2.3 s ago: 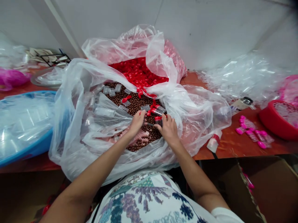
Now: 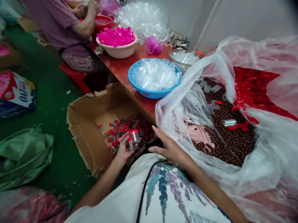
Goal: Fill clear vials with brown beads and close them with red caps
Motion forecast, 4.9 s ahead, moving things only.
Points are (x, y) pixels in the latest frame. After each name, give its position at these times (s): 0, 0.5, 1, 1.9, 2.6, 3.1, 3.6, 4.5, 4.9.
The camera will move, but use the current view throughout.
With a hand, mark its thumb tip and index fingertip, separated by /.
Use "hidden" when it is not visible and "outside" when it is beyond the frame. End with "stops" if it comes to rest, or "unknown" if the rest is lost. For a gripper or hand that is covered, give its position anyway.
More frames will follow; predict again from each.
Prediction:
clear vial: hidden hidden hidden (211, 146) (222, 149) (222, 139) (219, 136) (215, 146) (214, 143)
red cap: hidden (234, 123) (234, 123) (234, 123) (234, 123) (229, 123) (222, 133) (213, 141) (216, 140)
left hand: (129, 135)/(133, 135) (145, 109)/(143, 103) unknown
right hand: (149, 152)/(151, 127) (182, 144)/(179, 130) (213, 155)/(207, 149) (207, 166)/(204, 165) (259, 157)/(252, 150) (239, 125)/(238, 119) (233, 140)/(231, 131) (208, 149)/(219, 139) (217, 150)/(224, 145)

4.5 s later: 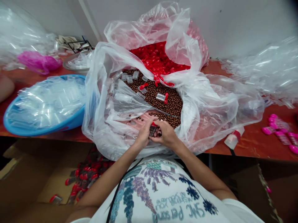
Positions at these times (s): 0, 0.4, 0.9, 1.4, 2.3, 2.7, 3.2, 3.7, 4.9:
clear vial: (153, 131) (150, 130) (155, 133) (154, 133) (174, 105) stops
red cap: (154, 125) (155, 123) (155, 126) (154, 127) (176, 102) (178, 102) stops
clear vial: hidden hidden hidden hidden hidden hidden (156, 124) hidden (156, 114)
left hand: (153, 118)/(157, 117) (149, 118)/(154, 114) (153, 120)/(157, 117) (152, 121)/(156, 119) (128, 103)/(129, 97) (147, 128)/(149, 120) (156, 122)/(157, 118) unknown
right hand: (151, 136)/(152, 123) (157, 132)/(162, 122) (151, 138)/(155, 122) (152, 140)/(153, 126) (168, 111)/(171, 100) (157, 125)/(155, 118) (160, 125)/(159, 120) (181, 120)/(178, 114) (173, 106)/(169, 104)

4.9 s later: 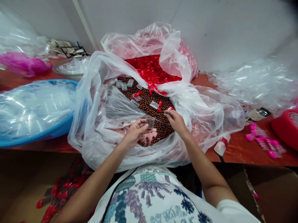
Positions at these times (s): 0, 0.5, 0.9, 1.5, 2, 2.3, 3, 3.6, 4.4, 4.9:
clear vial: (168, 112) (168, 112) (168, 112) (168, 112) (168, 112) (168, 112) (168, 112) (168, 112) (171, 112) (161, 124)
red cap: (171, 109) (171, 109) (171, 109) (171, 109) (171, 109) (171, 109) (171, 109) (171, 109) (171, 109) (156, 120)
clear vial: (150, 123) (138, 123) (144, 128) (146, 133) (148, 133) (148, 133) (144, 138) (145, 141) (142, 138) (142, 139)
red cap: (160, 106) (158, 108) (150, 112) (145, 126) (147, 125) (145, 127) (146, 131) (146, 133) (142, 130) (143, 130)
left hand: (150, 126)/(149, 122) (135, 126)/(137, 121) (144, 131)/(145, 125) (148, 136)/(148, 130) (148, 136)/(149, 129) (148, 136)/(149, 129) (141, 126)/(151, 130) (146, 129)/(153, 128) (143, 127)/(147, 127) (143, 126)/(151, 123)
right hand: (167, 115)/(163, 112) (158, 112)/(156, 105) (153, 117)/(151, 112) (151, 130)/(147, 124) (154, 130)/(151, 123) (153, 133)/(149, 126) (147, 145)/(151, 127) (147, 147)/(151, 130) (162, 117)/(165, 109) (158, 126)/(157, 114)

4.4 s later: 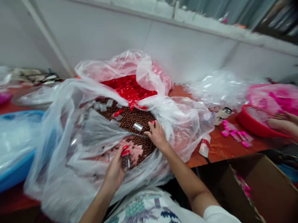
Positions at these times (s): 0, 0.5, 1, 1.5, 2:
clear vial: (153, 126) (141, 143) (131, 167) (125, 174) (127, 174)
red cap: (153, 123) (138, 139) (129, 163) (130, 172) (132, 170)
clear vial: (126, 161) (125, 163) (122, 168) (123, 170) (125, 171)
red cap: (125, 152) (125, 153) (122, 159) (123, 161) (126, 162)
left hand: (125, 149)/(130, 147) (124, 148)/(134, 142) (122, 154)/(127, 151) (121, 152)/(129, 157) (126, 153)/(130, 162)
right hand: (145, 133)/(148, 124) (141, 144)/(139, 132) (126, 172)/(125, 150) (125, 177)/(123, 157) (127, 178)/(126, 159)

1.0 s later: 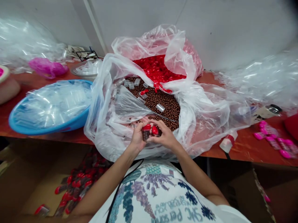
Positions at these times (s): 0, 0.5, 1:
clear vial: (158, 132) (151, 137) (152, 138)
red cap: (155, 130) (153, 138) (155, 138)
left hand: (147, 124)/(151, 122) (146, 122)/(152, 128) (150, 124)/(153, 132)
right hand: (149, 138)/(150, 121) (147, 142)/(147, 126) (148, 144)/(149, 129)

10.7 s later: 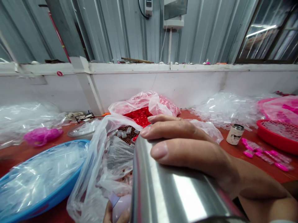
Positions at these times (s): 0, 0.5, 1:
steel thermos: (175, 186) (175, 187) (147, 184)

